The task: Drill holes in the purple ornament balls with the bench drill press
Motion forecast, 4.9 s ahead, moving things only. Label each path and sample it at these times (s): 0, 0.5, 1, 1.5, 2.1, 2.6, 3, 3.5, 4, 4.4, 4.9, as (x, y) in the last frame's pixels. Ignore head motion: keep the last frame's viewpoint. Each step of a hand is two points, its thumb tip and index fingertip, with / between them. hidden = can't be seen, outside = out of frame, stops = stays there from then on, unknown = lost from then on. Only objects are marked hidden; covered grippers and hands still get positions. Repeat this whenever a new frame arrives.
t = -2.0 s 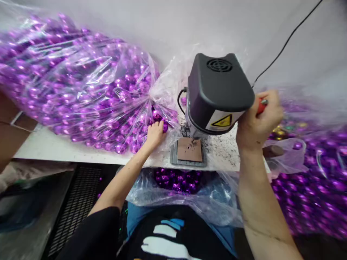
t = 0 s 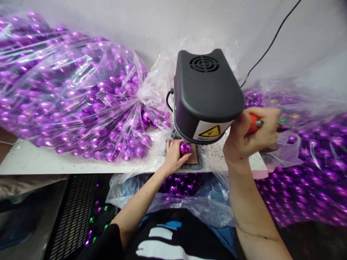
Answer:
drill press feed lever with red grip: (253, 123) (236, 155) (229, 159) (222, 158) (256, 118) (254, 119) (253, 115) (252, 111) (248, 99) stops
shiny purple ornament ball: (185, 149) (185, 148) (185, 149) (185, 148) (181, 166) hidden hidden hidden hidden hidden hidden
shiny purple ornament ball: hidden hidden hidden hidden hidden hidden (143, 127) (151, 131) (173, 162) (175, 146) (183, 148)
left hand: (189, 153)/(185, 142) (189, 152)/(185, 142) (189, 153)/(186, 143) (189, 152)/(185, 142) (187, 172)/(182, 156) (165, 154)/(166, 153) (149, 141)/(146, 140) (155, 139)/(152, 125) (173, 163)/(176, 153) (181, 149)/(176, 141) (188, 154)/(183, 141)
right hand: (242, 112)/(237, 114) (220, 148)/(228, 144) (216, 150)/(213, 149) (212, 152)/(212, 148) (242, 102)/(235, 109) (244, 101)/(238, 115) (242, 98)/(237, 111) (241, 92)/(238, 108) (238, 81)/(235, 98) (242, 81)/(236, 99) (246, 83)/(233, 97)

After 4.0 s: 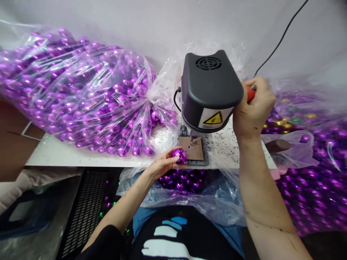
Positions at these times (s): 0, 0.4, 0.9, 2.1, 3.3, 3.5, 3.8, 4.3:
drill press feed lever with red grip: (250, 93) (251, 93) (251, 93) (245, 142) (227, 150) (256, 124) (254, 95) (255, 95)
shiny purple ornament ball: (180, 156) (182, 142) (189, 145) (192, 145) (192, 146) (192, 145) (190, 157) hidden
left hand: (180, 156)/(183, 149) (187, 145)/(183, 138) (194, 150)/(189, 138) (196, 147)/(193, 144) (196, 148)/(192, 140) (196, 148)/(192, 141) (197, 162)/(192, 150) (150, 152)/(149, 148)
right hand: (240, 77)/(238, 93) (243, 76)/(240, 94) (246, 78)/(237, 92) (230, 135)/(234, 132) (219, 145)/(217, 144) (238, 117)/(236, 120) (236, 81)/(239, 95) (238, 83)/(239, 95)

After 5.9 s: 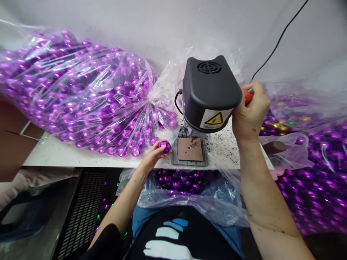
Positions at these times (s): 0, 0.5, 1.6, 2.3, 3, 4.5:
drill press feed lever with red grip: (248, 96) (248, 95) (248, 95) (248, 96) (251, 106) (231, 154)
shiny purple ornament ball: (165, 147) (178, 154) (180, 147) (189, 146) stops
left hand: (167, 146)/(168, 141) (176, 151)/(180, 145) (181, 146)/(180, 141) (195, 150)/(191, 140) stops
right hand: (235, 82)/(238, 96) (239, 81)/(239, 96) (243, 83)/(238, 96) (241, 80)/(239, 95) (240, 96)/(237, 105) (218, 146)/(216, 144)

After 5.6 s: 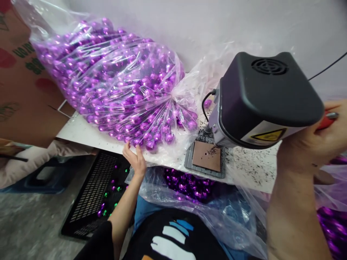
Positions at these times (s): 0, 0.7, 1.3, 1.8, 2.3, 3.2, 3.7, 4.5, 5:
drill press feed lever with red grip: (326, 121) (325, 115) (319, 111) (320, 111) (319, 111) (322, 109) (322, 110) (308, 157) (278, 173)
shiny purple ornament ball: hidden hidden hidden (177, 130) (191, 155) (205, 149) (210, 151) stops
left hand: (138, 147)/(130, 143) (176, 138)/(183, 134) (173, 142)/(174, 138) (171, 141)/(177, 134) (188, 150)/(193, 150) (209, 154)/(207, 144) (212, 154)/(211, 147) stops
right hand: (323, 98)/(297, 117) (304, 95)/(297, 111) (301, 94)/(296, 108) (305, 91)/(296, 108) (305, 91)/(295, 107) (322, 90)/(295, 107) (316, 88)/(295, 107) (284, 144)/(285, 141) (262, 160)/(257, 163)

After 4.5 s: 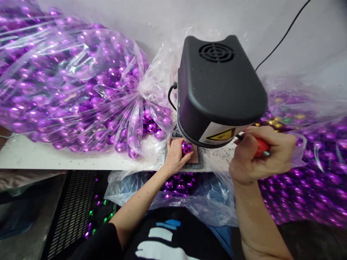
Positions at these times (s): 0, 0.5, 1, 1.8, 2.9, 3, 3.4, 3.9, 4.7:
drill press feed lever with red grip: (260, 147) (241, 162) (236, 162) (268, 101) (266, 99) (265, 100) (267, 99) (265, 98) (259, 148)
shiny purple ornament ball: hidden hidden hidden hidden (152, 132) (151, 137) (177, 149) (184, 147) (186, 147)
left hand: (190, 151)/(187, 141) (190, 151)/(188, 142) (191, 151)/(187, 141) (190, 154)/(184, 142) (160, 135)/(151, 126) (156, 137)/(152, 131) (183, 154)/(177, 140) (187, 153)/(185, 141) (190, 150)/(186, 141)
right hand: (241, 136)/(241, 133) (227, 152)/(224, 155) (226, 156)/(229, 150) (264, 83)/(251, 101) (263, 78)/(248, 97) (266, 77)/(248, 98) (271, 78)/(247, 97) (266, 78)/(244, 96) (245, 138)/(243, 132)

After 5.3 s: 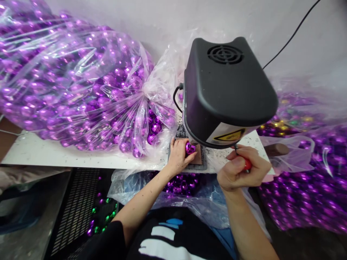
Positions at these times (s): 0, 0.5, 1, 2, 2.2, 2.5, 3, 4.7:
drill press feed lever with red grip: (246, 164) (241, 164) (267, 149) (279, 115) (278, 114) (276, 102) (275, 99) (243, 164)
shiny purple ornament ball: hidden hidden hidden (154, 131) (149, 133) (166, 148) (183, 147) (189, 148)
left hand: (194, 151)/(191, 142) (193, 152)/(190, 142) (195, 152)/(190, 142) (152, 143)/(157, 132) (156, 141)/(151, 125) (159, 142)/(170, 138) (187, 151)/(184, 139) (195, 153)/(190, 142)
right hand: (233, 155)/(232, 154) (230, 157)/(229, 154) (247, 139)/(243, 133) (271, 93)/(259, 110) (273, 93)/(258, 110) (270, 80)/(258, 100) (273, 75)/(254, 97) (228, 156)/(227, 151)

